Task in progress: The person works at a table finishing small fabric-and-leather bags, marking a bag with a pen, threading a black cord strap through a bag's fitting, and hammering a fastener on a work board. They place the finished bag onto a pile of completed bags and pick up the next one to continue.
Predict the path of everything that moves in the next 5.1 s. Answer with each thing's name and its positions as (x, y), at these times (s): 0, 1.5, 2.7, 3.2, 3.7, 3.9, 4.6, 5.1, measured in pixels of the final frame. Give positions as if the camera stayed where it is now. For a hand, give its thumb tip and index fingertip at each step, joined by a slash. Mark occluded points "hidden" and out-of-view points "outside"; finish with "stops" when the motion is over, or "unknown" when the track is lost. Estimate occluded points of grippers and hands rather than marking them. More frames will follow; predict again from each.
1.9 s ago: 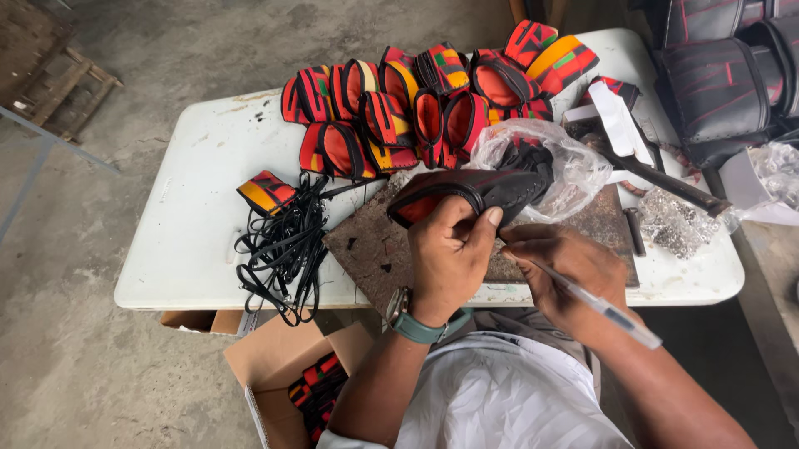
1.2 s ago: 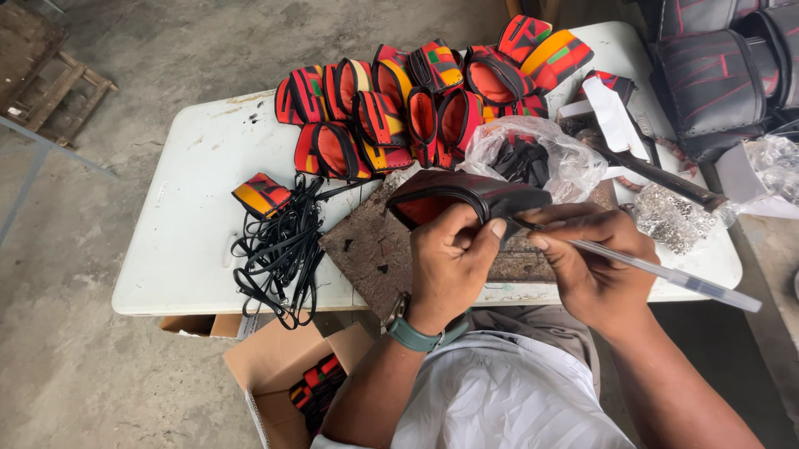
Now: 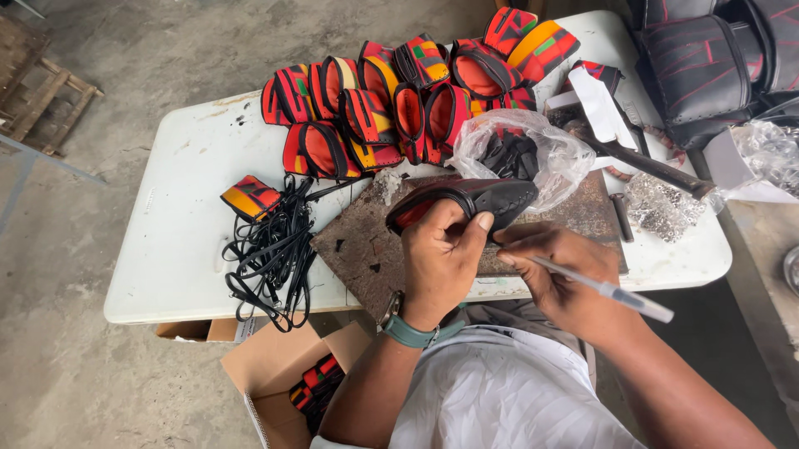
black leather pouch with red stitching: (464, 202) (431, 212) (408, 212) (426, 220) (486, 200) (477, 215) (423, 294) (407, 392)
clear ballpoint pen: (587, 283) (605, 233) (589, 219) stops
thin metal hole punch: hidden hidden hidden hidden outside (568, 234) (411, 298) (385, 331)
left hand: (487, 215)/(479, 218) (445, 254)/(442, 251) (411, 247)/(406, 254) (428, 243)/(429, 249) (474, 241)/(474, 236) (461, 234)/(460, 233) (407, 264)/(408, 287) (381, 300)/(389, 315)
right hand: (507, 260)/(514, 253) (606, 273)/(617, 285) unknown

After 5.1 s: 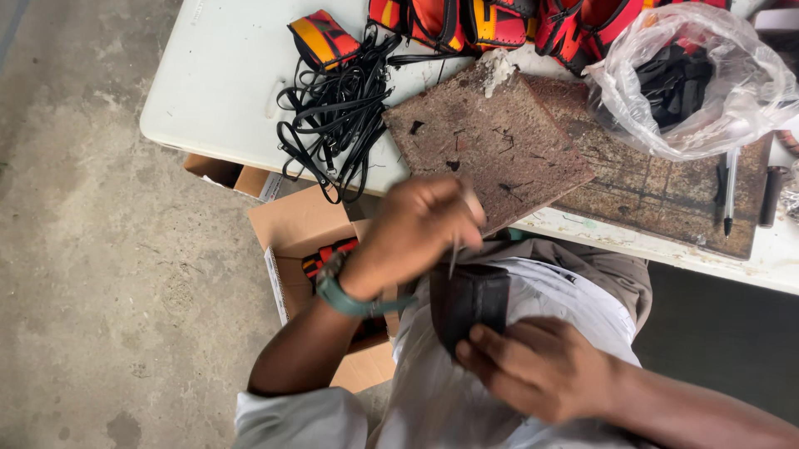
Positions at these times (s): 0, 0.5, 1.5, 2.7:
black leather pouch with red stitching: (471, 306) (456, 240) (462, 240) (460, 247)
thin metal hole punch: (457, 237) (431, 157) (419, 167) (426, 161)
left hand: (466, 203)/(466, 222) (436, 160)/(436, 156) (432, 167)/(426, 161) (431, 164)/(428, 157)
right hand: (483, 352)/(467, 339) (460, 273)/(460, 247) (477, 288)/(466, 263) (470, 292)/(468, 261)

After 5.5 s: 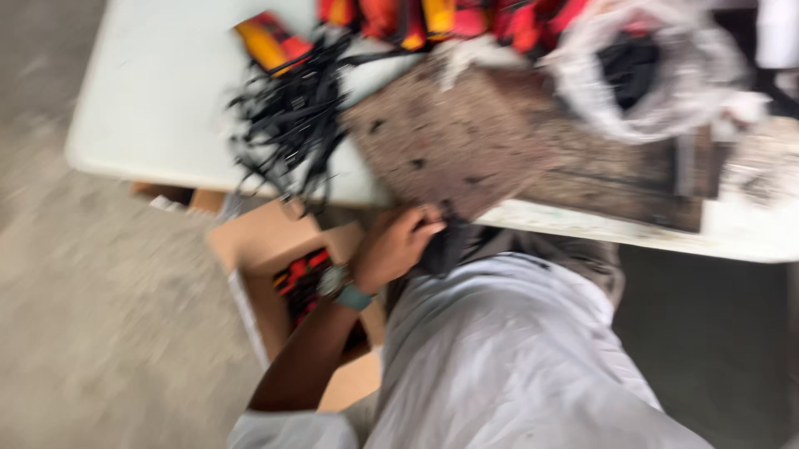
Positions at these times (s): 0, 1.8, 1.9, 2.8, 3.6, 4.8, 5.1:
black leather pouch with red stitching: (443, 247) (453, 240) (454, 238) (452, 242) (443, 251) (426, 236) (429, 245)
thin metal hole punch: (431, 221) (444, 217) (445, 215) (441, 218) (427, 227) (407, 173) (397, 190)
left hand: (437, 225)/(430, 221) (451, 228)/(443, 217) (452, 227)/(443, 216) (447, 227)/(436, 218) (441, 230)/(429, 226) (423, 177)/(408, 177) (415, 199)/(414, 198)

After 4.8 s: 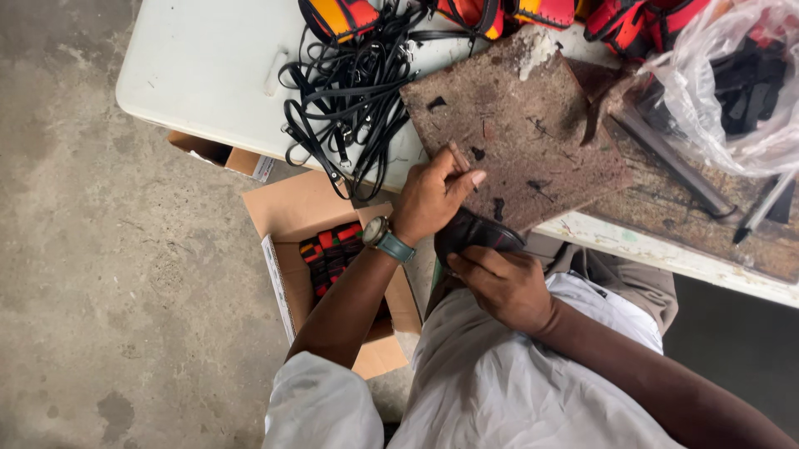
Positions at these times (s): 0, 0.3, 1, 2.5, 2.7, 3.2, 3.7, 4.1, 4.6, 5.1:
black leather pouch with red stitching: (477, 237) (477, 246) (467, 238) (471, 251) (467, 249) (463, 248) (463, 247) (459, 246) (456, 251) (450, 236)
thin metal hole punch: (464, 166) (454, 185) (473, 175) (466, 210) (466, 212) (461, 219) (457, 219) (456, 212) (448, 213) (427, 197)
metal claw hammer: (655, 147) (655, 147) (655, 147) (655, 147) (639, 130) outside outside (654, 138) (690, 164) (690, 164)
left hand: (482, 174)/(464, 170) (473, 198)/(470, 195) (487, 183)/(479, 180) (483, 229)/(469, 219) (480, 232)/(468, 226) (476, 232)/(468, 230) (473, 232)/(464, 228) (474, 233)/(467, 228) (461, 230)/(458, 226) (448, 209)/(441, 210)
right hand: (472, 277)/(453, 260) (482, 288)/(458, 270) (469, 282)/(436, 256) (578, 220)/(584, 193) (634, 172)/(664, 141) (672, 140)/(710, 125) (662, 190)/(671, 172) (662, 163)/(648, 120) (506, 279)/(478, 261) (468, 259)/(446, 238)

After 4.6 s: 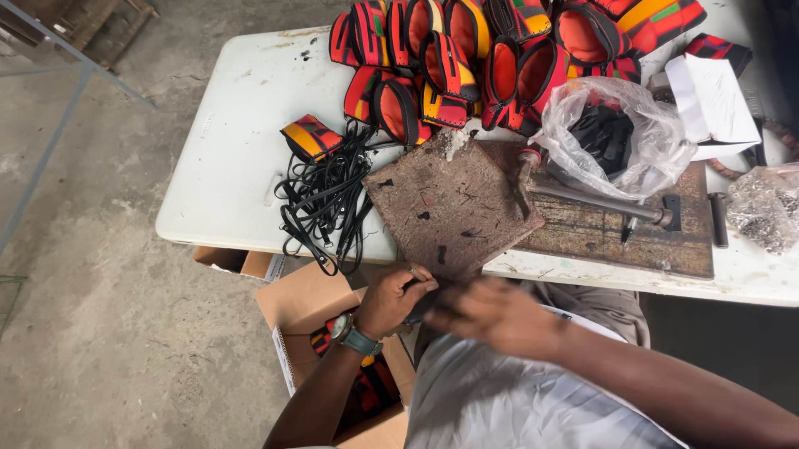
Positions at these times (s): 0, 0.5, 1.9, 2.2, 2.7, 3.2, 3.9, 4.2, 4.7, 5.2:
black leather pouch with red stitching: (427, 303) (423, 292) (539, 219) (510, 217) (533, 205) (531, 205) (521, 194) (547, 185) (584, 206) (564, 198)
thin metal hole punch: (417, 273) (399, 262) hidden hidden hidden hidden hidden hidden hidden hidden
left hand: (430, 285)/(428, 283) (417, 270)/(413, 272) (486, 221)/(480, 186) (514, 221)/(490, 191) (529, 205)/(515, 175) (523, 207)/(511, 174) (517, 194)/(500, 165) (546, 190)/(526, 157) (580, 189)/(567, 167) (560, 206)/(546, 174)
right hand: (472, 320)/(443, 307) (441, 310)/(418, 294) (557, 254)/(580, 232) (539, 262)/(555, 233) (750, 204)/(755, 196) (746, 208)/(754, 199) (780, 195)/(778, 192) (723, 181)/(761, 168) (620, 219)/(640, 202) (657, 210)/(667, 197)

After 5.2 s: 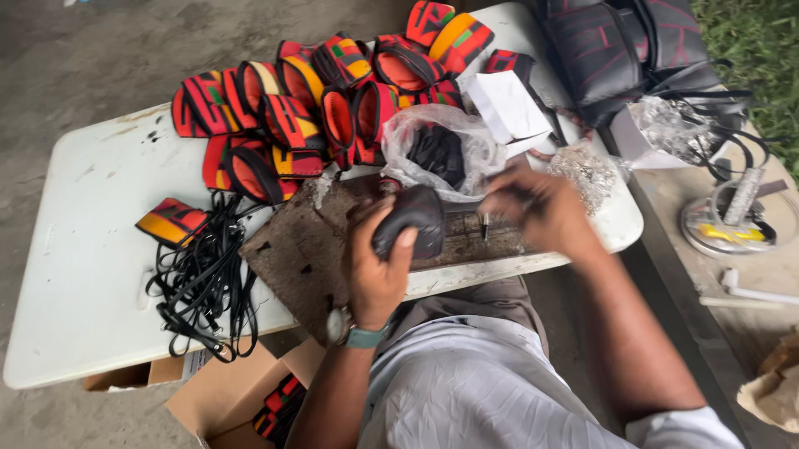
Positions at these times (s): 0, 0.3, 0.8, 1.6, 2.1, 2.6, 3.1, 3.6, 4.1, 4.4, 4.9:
black leather pouch with red stitching: (411, 223) (384, 237) (301, 196) (363, 207) (397, 208) (406, 207) (390, 205) (385, 188) (301, 209) (327, 232) (328, 234)
left hand: (409, 231)/(388, 206) (375, 245)/(355, 220) (258, 216)/(252, 194) (328, 215)/(322, 197) (381, 216)/(370, 191) (388, 215)/(377, 192) (388, 219)/(368, 197) (388, 219)/(367, 189) (337, 255)/(313, 236) (353, 280)/(330, 261) (316, 277)/(298, 267)
right hand: (500, 205)/(503, 193) (580, 168)/(579, 165) (581, 175)/(585, 168) (588, 153)/(585, 148) (421, 199)/(429, 182) (430, 208)/(440, 189) (422, 215)/(434, 197) (412, 203)/(439, 189) (587, 111)/(579, 94) (687, 87)/(677, 80) (696, 69)/(685, 61)

